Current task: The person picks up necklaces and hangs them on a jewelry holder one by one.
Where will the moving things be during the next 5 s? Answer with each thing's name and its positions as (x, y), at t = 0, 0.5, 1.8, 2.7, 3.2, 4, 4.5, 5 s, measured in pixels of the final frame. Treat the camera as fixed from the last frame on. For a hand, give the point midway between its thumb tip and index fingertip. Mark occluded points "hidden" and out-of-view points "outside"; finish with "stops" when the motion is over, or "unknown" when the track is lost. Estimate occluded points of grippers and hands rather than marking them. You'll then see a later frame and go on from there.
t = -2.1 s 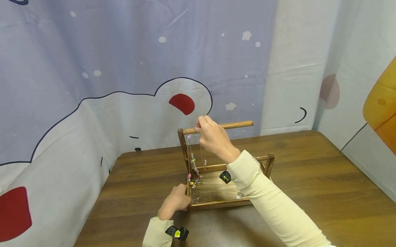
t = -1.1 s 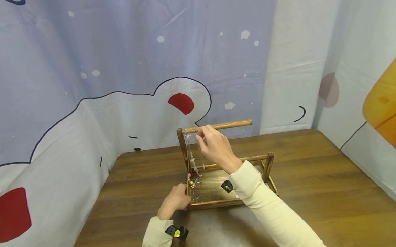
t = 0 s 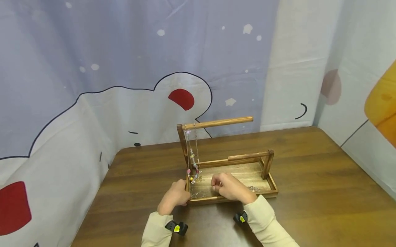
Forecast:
thin fine chain necklace: (203, 193) (203, 193) (206, 192) (206, 189) (208, 185) (210, 184) (212, 179) (215, 166)
right hand: (211, 187) (213, 191) (221, 187) (217, 179) (214, 175) (210, 172) (210, 161) (213, 148)

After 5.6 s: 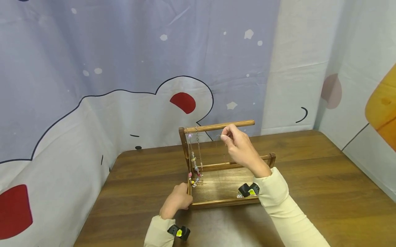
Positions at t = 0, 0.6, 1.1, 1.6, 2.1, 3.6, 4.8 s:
thin fine chain necklace: (223, 158) (236, 151) (250, 145) (258, 142) (263, 139) (242, 143) (222, 147)
right hand: (220, 136) (231, 130) (243, 125) (254, 121) (260, 118) (237, 123) (218, 128)

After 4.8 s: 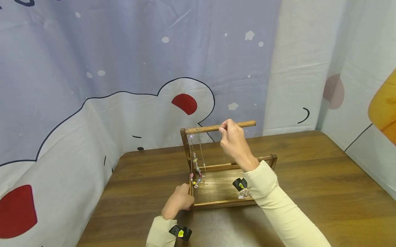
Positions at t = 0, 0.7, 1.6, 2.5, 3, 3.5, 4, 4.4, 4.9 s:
thin fine chain necklace: (223, 148) (215, 149) (211, 149) stops
right hand: (219, 129) (211, 131) (210, 134) (216, 154) (210, 175) (204, 185) stops

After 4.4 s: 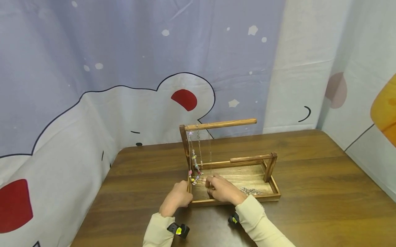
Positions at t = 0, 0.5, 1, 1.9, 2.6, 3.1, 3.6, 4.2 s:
right hand: (204, 187) (203, 185) (213, 186) (212, 183) (215, 183) (220, 186) (219, 182) (212, 176)

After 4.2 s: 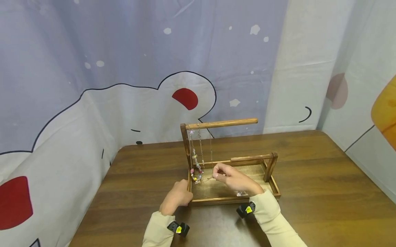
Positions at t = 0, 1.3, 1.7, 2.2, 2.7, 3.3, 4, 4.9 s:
thin necklace with small round charm: (212, 178) (219, 174) (220, 173) (222, 162) (226, 157) (233, 152) (248, 145) (256, 136)
right hand: (212, 175) (214, 159) (216, 157) (219, 146) (222, 141) (230, 135) (243, 129) (257, 117)

